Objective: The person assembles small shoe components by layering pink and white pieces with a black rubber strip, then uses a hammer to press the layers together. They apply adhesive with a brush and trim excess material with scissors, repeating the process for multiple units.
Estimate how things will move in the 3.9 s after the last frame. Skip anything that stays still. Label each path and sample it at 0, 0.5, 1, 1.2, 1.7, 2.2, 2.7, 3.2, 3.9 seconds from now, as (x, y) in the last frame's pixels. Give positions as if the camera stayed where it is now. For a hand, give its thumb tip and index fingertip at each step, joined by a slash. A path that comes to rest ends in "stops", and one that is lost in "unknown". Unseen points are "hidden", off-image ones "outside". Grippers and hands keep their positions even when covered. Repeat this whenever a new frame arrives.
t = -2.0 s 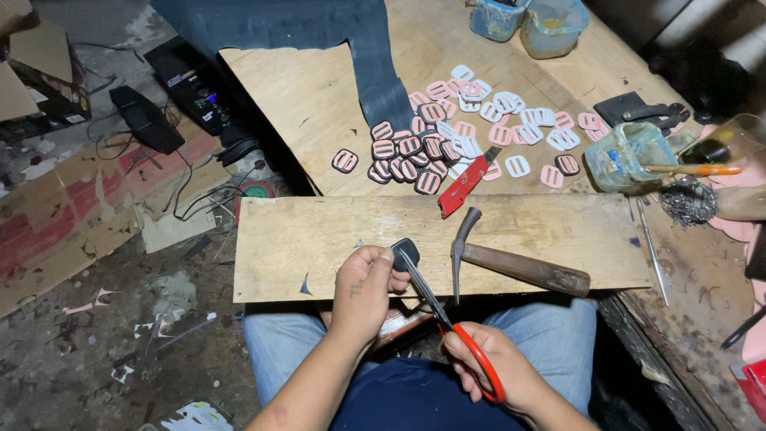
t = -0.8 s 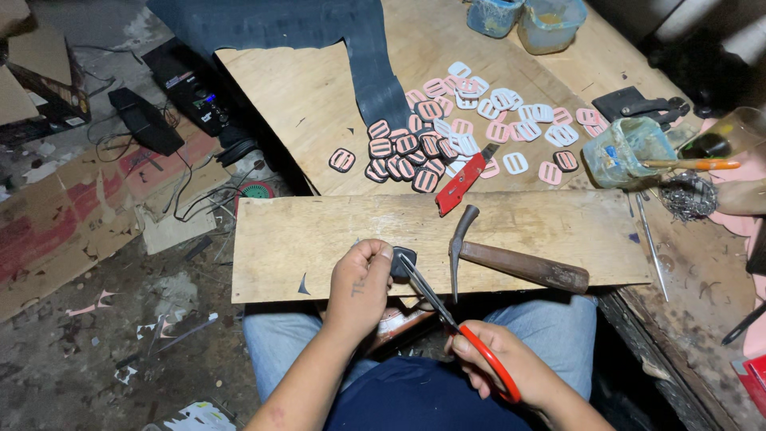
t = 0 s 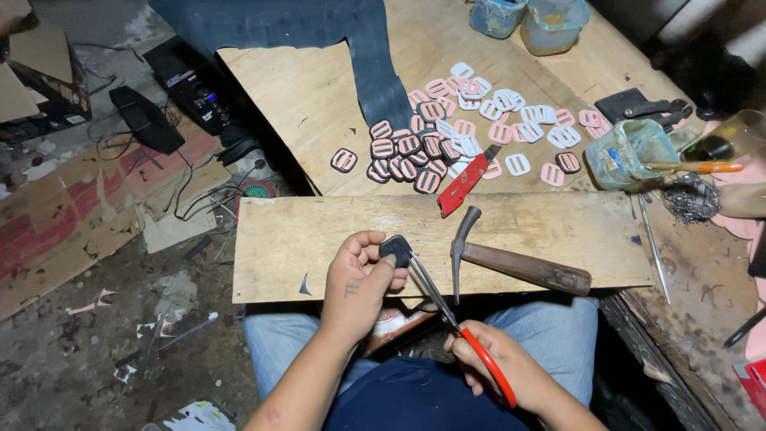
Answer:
red-handled scissors: (455, 324) (448, 321) (449, 320) (449, 319) (447, 317) (448, 319) (469, 308) (566, 215) (570, 214)
black and pink buckle piece: (395, 251) (404, 258) (403, 261) (404, 258) (409, 250) (406, 249) (397, 249) (413, 281) (451, 313)
left hand: (389, 257)/(387, 242) (397, 262)/(403, 249) (394, 259)/(399, 254) (397, 259)/(398, 254) (403, 254)/(402, 252) (400, 251)/(400, 251) (395, 249)/(394, 243) (411, 290)/(407, 265) (452, 326)/(453, 301)
right hand: (453, 344)/(449, 351) (445, 352)/(463, 350) (442, 347)/(467, 341) (442, 345)/(464, 336) (439, 344)/(462, 338) (443, 337)/(447, 347) (468, 340)/(490, 329) (577, 242)/(600, 227) (467, 315)/(460, 291)

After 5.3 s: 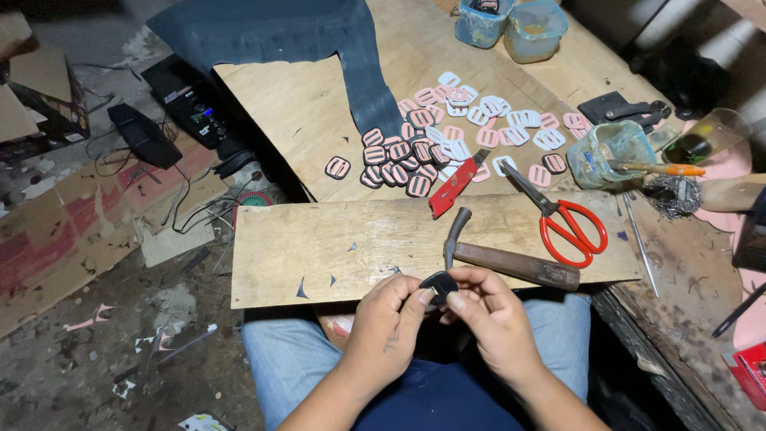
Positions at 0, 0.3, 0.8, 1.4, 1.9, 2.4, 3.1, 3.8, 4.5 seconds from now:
wooden-handled hammer: (502, 262) (502, 262) (502, 262) (502, 262) (499, 257) (468, 253) (452, 258) (469, 275) (478, 317)
black and pink buckle piece: (438, 287) (440, 290) (432, 288) (435, 285) (392, 245) (389, 242) (384, 240) (390, 244) (408, 263)
left hand: (428, 294)/(427, 297) (432, 293)/(442, 284) (432, 293)/(430, 273) (434, 291)/(434, 270) (389, 268)/(392, 249) (393, 254)/(387, 231) (382, 254)/(371, 220) (384, 260)/(383, 236) (404, 263)/(407, 245)
right hand: (454, 300)/(449, 285) (459, 295)/(454, 277) (451, 303)/(449, 288) (454, 297)/(450, 286) (473, 268)/(482, 236) (449, 253)/(444, 233) (432, 259)/(430, 256) (452, 278)/(449, 247) (441, 321)/(445, 301)

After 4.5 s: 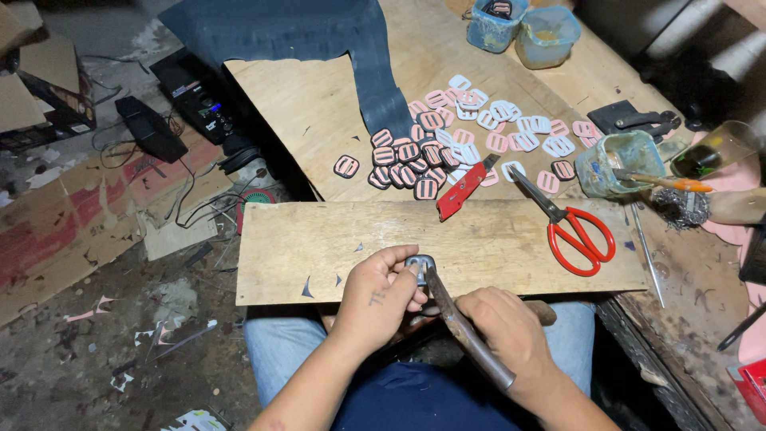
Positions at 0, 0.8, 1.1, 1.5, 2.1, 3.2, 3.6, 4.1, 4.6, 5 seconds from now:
wooden-handled hammer: (485, 326) (486, 328) (482, 331) (489, 333) (489, 325) (485, 331) (481, 333) (480, 264) (477, 272) (468, 280)
black and pink buckle piece: (420, 269) (425, 274) (424, 277) (437, 285) (421, 288) (425, 288) (419, 272) (406, 247) (401, 242) (399, 240)
left hand: (416, 269)/(419, 251) (413, 274)/(419, 255) (411, 277)/(419, 262) (417, 289)/(434, 274) (420, 288)/(423, 278) (415, 291)/(424, 277) (403, 273)/(409, 255) (398, 269)/(399, 261) (391, 257)/(393, 250) (390, 257)/(392, 249)
right hand: (455, 332)/(460, 311) (456, 333)/(459, 311) (447, 341)/(448, 315) (453, 333)/(450, 308) (457, 328)/(456, 313) (451, 330)/(451, 304) (448, 324)/(453, 305) (444, 263)/(444, 240) (440, 269)/(428, 242) (432, 273)/(422, 248)

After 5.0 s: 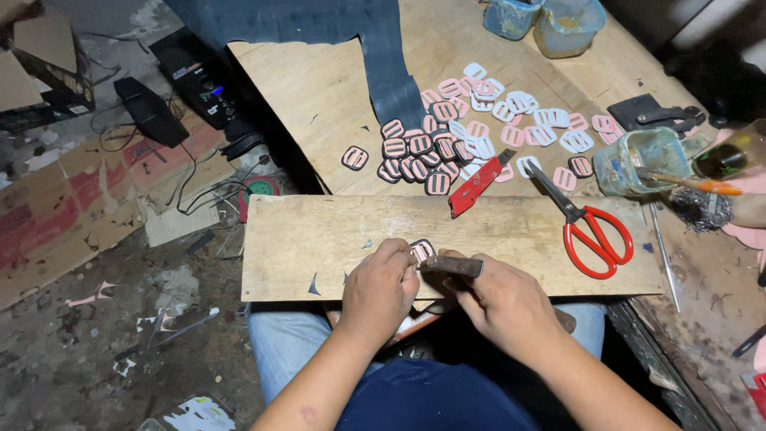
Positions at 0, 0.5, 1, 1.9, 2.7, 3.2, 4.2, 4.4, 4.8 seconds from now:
red-handled scissors: (574, 214) (574, 214) (574, 214) (574, 214) (574, 214) (574, 214) (574, 214) (574, 214) (611, 231)
wooden-handled hammer: (479, 283) (486, 271) (479, 260) (508, 262) stops
black and pink buckle piece: (421, 253) (417, 252) (419, 248) (426, 254) (466, 205) hidden hidden hidden hidden
black and pink buckle piece: hidden hidden hidden hidden hidden hidden (474, 141) (477, 218) (473, 295)
left hand: (411, 271)/(413, 262) (410, 268)/(410, 262) (412, 265)/(412, 258) (426, 272)/(417, 260) (435, 202)/(428, 200) (422, 140)/(407, 141) (441, 186)/(427, 188) (460, 212)/(463, 205) (476, 292)/(471, 269)
right hand: (457, 291)/(447, 264) (456, 276)/(452, 244) (446, 258)/(443, 235) (478, 263)/(473, 229) (472, 203)/(469, 199) outside (482, 134)/(474, 132) (491, 216)/(483, 207) (629, 261)/(637, 226)

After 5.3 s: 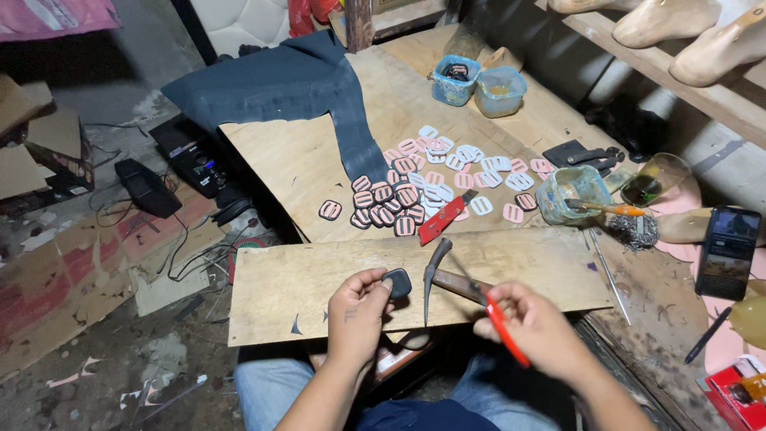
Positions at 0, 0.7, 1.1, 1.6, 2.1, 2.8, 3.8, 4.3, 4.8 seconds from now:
red-handled scissors: (490, 303) (441, 328) (436, 328) (436, 331) (435, 330) (433, 337) (434, 331) stops
black and pink buckle piece: (396, 284) (382, 271) (378, 272) (378, 277) (377, 268) (377, 277) (376, 268) (382, 278) (383, 277)
left hand: (391, 279)/(389, 268) (369, 265)/(375, 256) (368, 268)/(374, 260) (368, 271)/(375, 263) (370, 269)/(370, 256) (363, 264)/(376, 273) (373, 270)/(370, 262) (367, 270)/(375, 273) (369, 269)/(380, 276)
right hand: (480, 327)/(487, 301) (447, 342)/(437, 347) (439, 341)/(432, 349) (438, 344)/(436, 354) (437, 347)/(436, 353) (441, 346)/(432, 356) (436, 345)/(428, 351) (441, 347)/(433, 356) (439, 349)/(442, 355)

